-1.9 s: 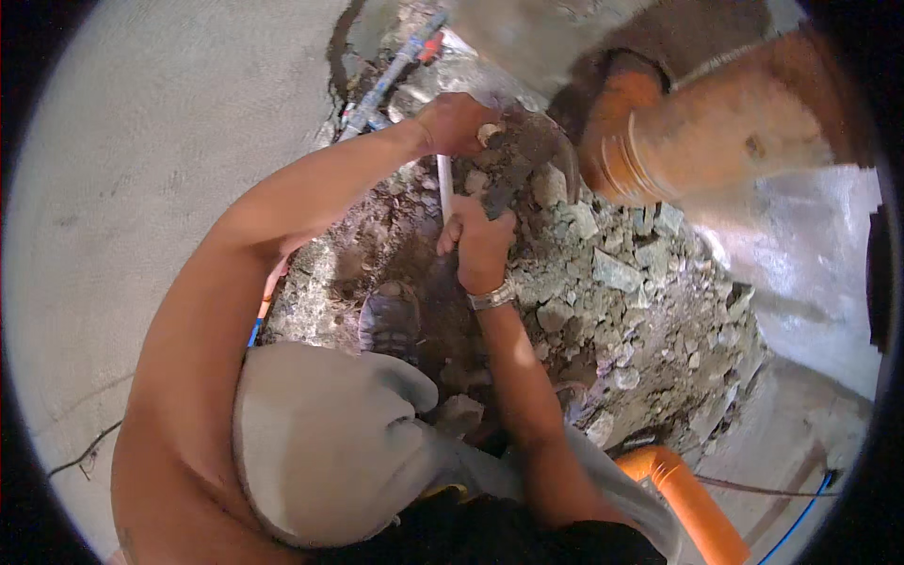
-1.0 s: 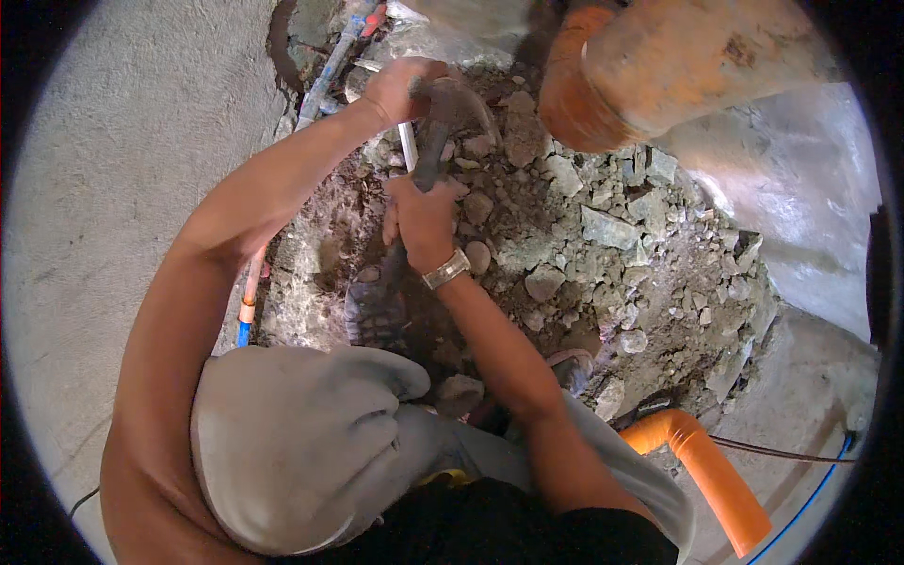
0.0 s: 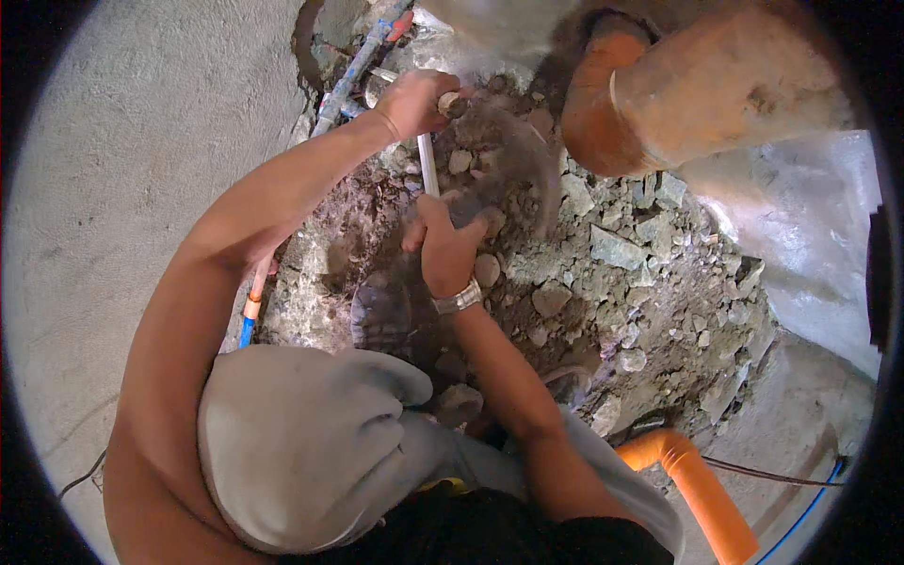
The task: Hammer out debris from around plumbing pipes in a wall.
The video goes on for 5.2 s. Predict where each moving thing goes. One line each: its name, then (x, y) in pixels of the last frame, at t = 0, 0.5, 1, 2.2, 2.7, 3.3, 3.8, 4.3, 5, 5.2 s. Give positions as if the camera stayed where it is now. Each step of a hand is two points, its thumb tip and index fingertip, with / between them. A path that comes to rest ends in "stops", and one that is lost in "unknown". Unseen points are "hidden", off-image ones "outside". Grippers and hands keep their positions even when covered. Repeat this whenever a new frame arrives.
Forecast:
claw hammer with dark handle: (483, 191) (467, 174) (474, 190) (485, 199) (473, 199) (470, 215) (471, 204) (467, 201) (487, 206) (482, 217)
metal chisel with pale sleeve: (446, 103) (435, 105) (435, 106) (483, 98) (471, 83) (457, 82) (431, 64) (412, 83) (480, 97) (485, 105)
left hand: (441, 116)/(461, 89) (445, 114)/(447, 94) (441, 120)/(459, 90) (480, 105)/(507, 86) (470, 98)/(488, 76) (455, 103)/(459, 98) (419, 87)/(419, 89) (396, 64)/(403, 64) (490, 111)/(494, 98) (463, 221)/(478, 206)
right hand: (420, 196)/(426, 218) (415, 198)/(420, 215) (421, 197)/(424, 219) (419, 201)/(426, 212) (406, 210)/(412, 222) (413, 217)/(417, 230) (417, 220)/(425, 233) (414, 219)/(422, 229) (435, 217)/(443, 233) (422, 225)/(429, 243)

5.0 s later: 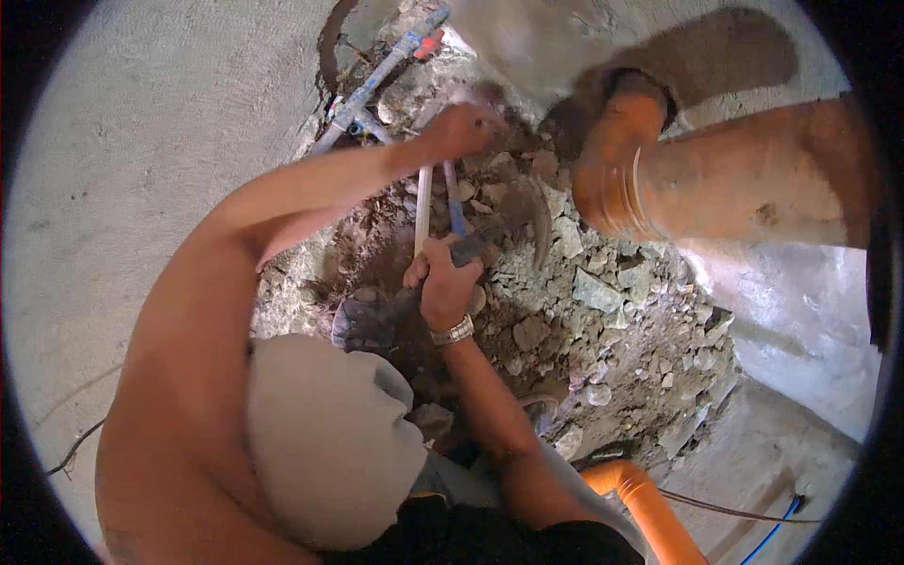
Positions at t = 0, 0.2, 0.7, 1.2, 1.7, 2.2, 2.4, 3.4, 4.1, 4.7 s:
claw hammer with dark handle: (483, 237) (479, 250) (458, 303) (451, 255) (474, 266) (513, 298) (515, 305) (464, 239) (546, 385) (510, 271)
metal chisel with pale sleeve: (487, 124) (492, 135) (509, 175) (448, 154) (447, 170) (448, 141) (453, 131) (460, 142) (457, 134) (463, 121)
left hand: (495, 140)/(500, 128) (454, 245)/(471, 232) (499, 190)/(522, 169) (440, 163)/(473, 140) (451, 175)/(464, 155) (458, 153)/(463, 134) (459, 146)/(467, 126) (453, 148)/(474, 132) (447, 156)/(473, 130) (453, 136)/(467, 110)
right hand: (431, 241)/(436, 258) (421, 250)/(425, 268) (383, 298)/(395, 322) (396, 263)/(405, 279) (407, 285)/(413, 302) (412, 284)/(419, 299) (428, 269)/(429, 288) (428, 268)/(434, 281) (446, 302)/(449, 314) (424, 277)/(431, 297)

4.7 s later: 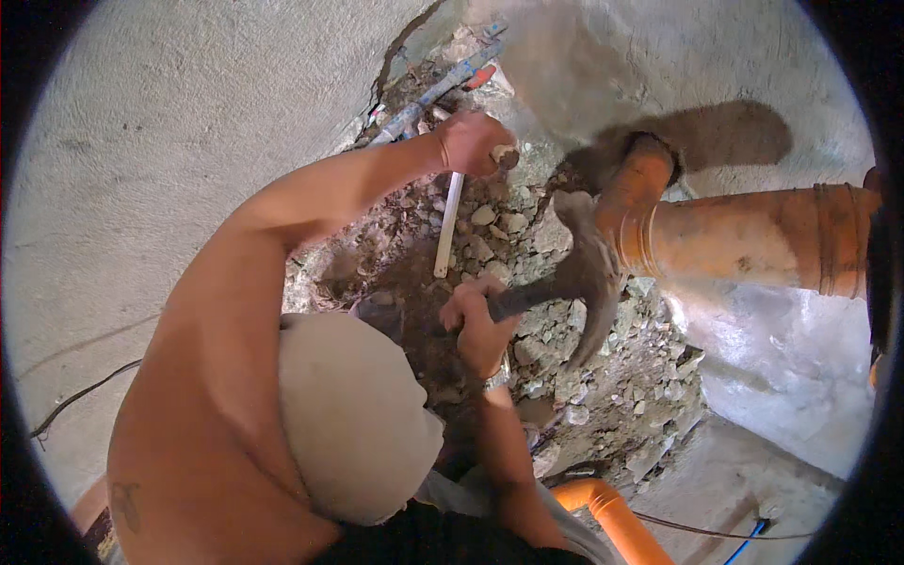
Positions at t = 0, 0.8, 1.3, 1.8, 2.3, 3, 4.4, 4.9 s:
claw hammer with dark handle: (538, 291) (570, 312) (525, 236) (529, 236) (530, 238) (608, 319) (531, 238) (524, 230)
metal chisel with pale sleeve: (501, 154) (529, 169) (529, 154) (520, 134) (528, 157) (514, 148) (523, 129) (520, 152)
left hand: (489, 166)/(506, 145) (518, 174)/(537, 158) (519, 159)/(536, 144) (515, 151)/(533, 125) (511, 166)/(529, 146) (510, 159)/(527, 145) (513, 147)/(533, 123) (508, 159)/(526, 141)
right hand: (463, 287)/(466, 305) (486, 293)/(486, 308) (486, 257)/(488, 269) (479, 259)/(486, 266) (479, 262)/(480, 279) (520, 287)/(509, 300) (488, 264)/(486, 276) (479, 254)/(488, 259)

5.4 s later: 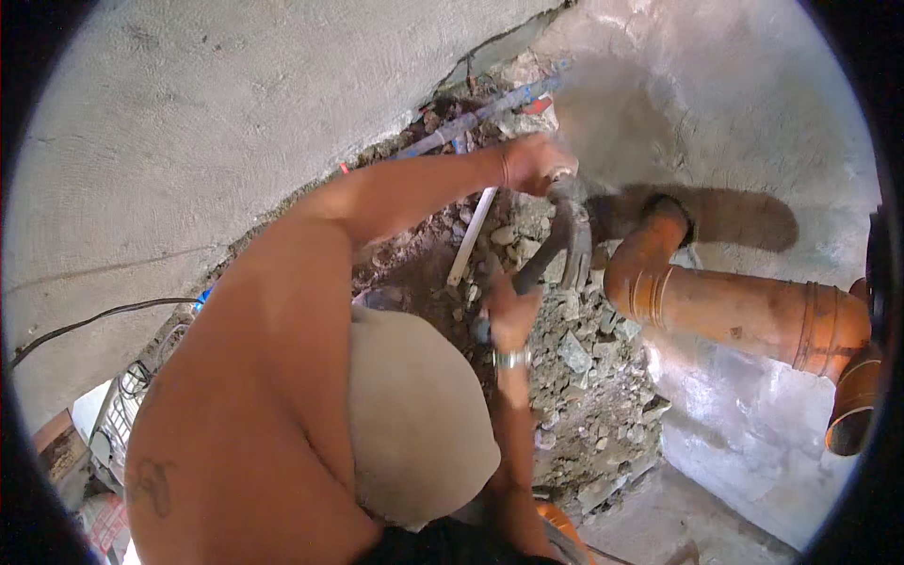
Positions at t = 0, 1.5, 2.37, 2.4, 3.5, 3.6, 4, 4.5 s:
claw hammer with dark handle: (541, 258) (540, 259) (540, 348) (548, 366) (573, 392) (585, 442) (571, 393) (568, 394)
metal chisel with pale sleeve: (561, 177) (549, 186) (532, 220) (531, 224) (538, 235) stops
left hand: (552, 190)/(567, 175) (542, 179)/(560, 166) (525, 231)/(539, 213) (521, 232)/(535, 215) (521, 242)/(539, 230) stops
right hand: (495, 276)/(501, 284) (496, 272)/(493, 289) (482, 319)/(474, 329) (485, 325)/(477, 335) (517, 343)/(503, 361) (550, 382)/(531, 386) (502, 343)/(500, 358) (498, 342)/(491, 352)

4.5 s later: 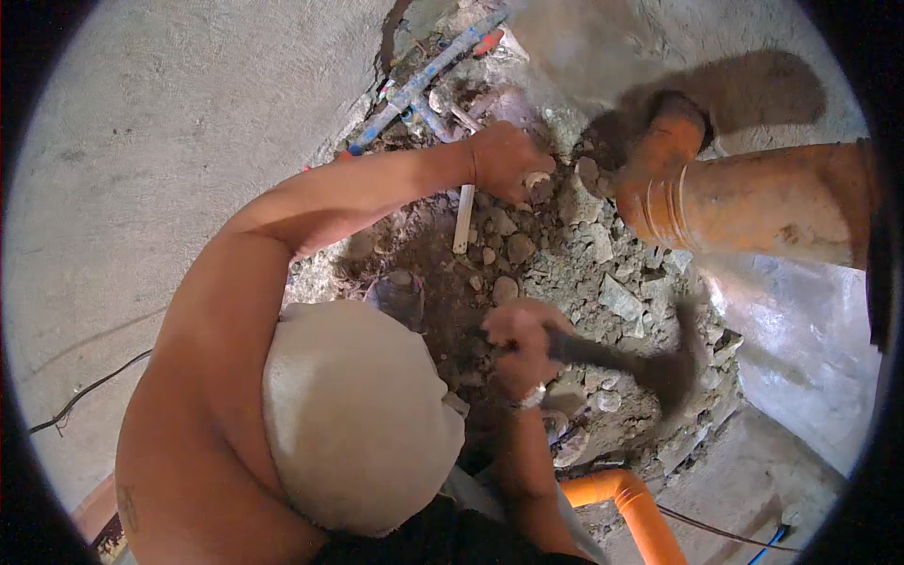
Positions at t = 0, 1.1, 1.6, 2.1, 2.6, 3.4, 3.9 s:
claw hammer with dark handle: (600, 355) (521, 266) (539, 264) (561, 276) (582, 365) (520, 216) (548, 124)
metal chisel with pale sleeve: (535, 182) (536, 174) (533, 173) (559, 168) (544, 207) (465, 149) (463, 117)
left hand: (520, 193)/(538, 175) (523, 189)/(540, 174) (518, 180)/(535, 166) (538, 182)/(551, 160) (538, 266)/(554, 259) (468, 172)/(450, 152) (465, 128)/(463, 140)
right hand: (505, 306)/(502, 318) (479, 286)/(481, 292) (486, 280)/(485, 294) (504, 279)/(505, 295) (490, 323)/(491, 339) (485, 246)/(487, 262) (531, 142)/(509, 162)

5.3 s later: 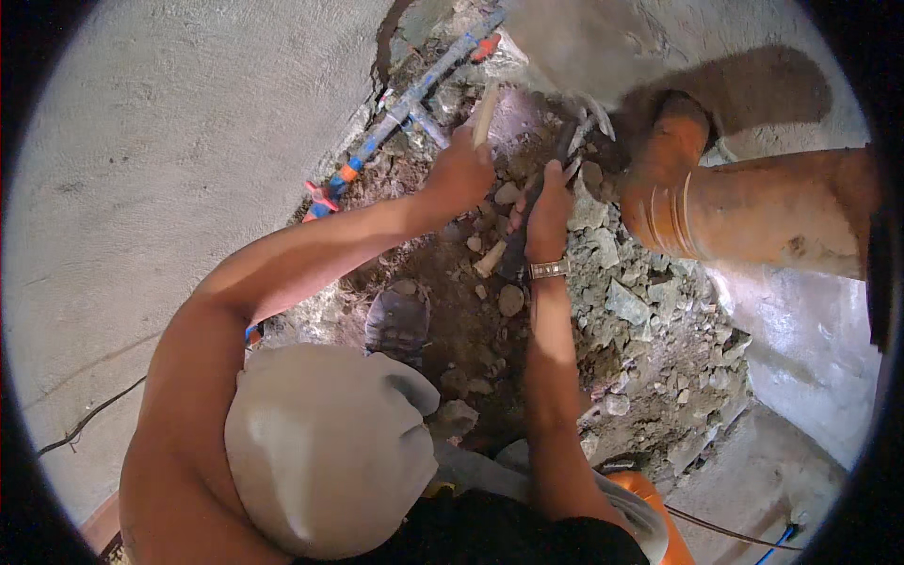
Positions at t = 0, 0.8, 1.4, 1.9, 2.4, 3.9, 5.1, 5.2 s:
claw hammer with dark handle: (559, 153) (529, 114) (532, 113) (536, 114) (536, 125) (528, 111) (562, 141) (553, 137)
metal chisel with pale sleeve: (480, 130) (488, 110) (483, 108) (481, 109) (488, 110) (490, 114) (466, 123) (482, 115)
left hand: (483, 153)/(470, 146) (490, 118)/(489, 136) (486, 113)/(487, 129) (480, 117)/(481, 135) (492, 119)/(492, 131) (499, 115)/(500, 132) (464, 135)/(459, 144) (483, 125)/(486, 141)
right hand: (558, 165)/(528, 191) (527, 123)/(512, 154) (542, 129)/(523, 149) (535, 126)/(511, 152) (528, 133)/(501, 157) (529, 122)/(510, 149) (558, 152)/(527, 171) (552, 144)/(521, 163)

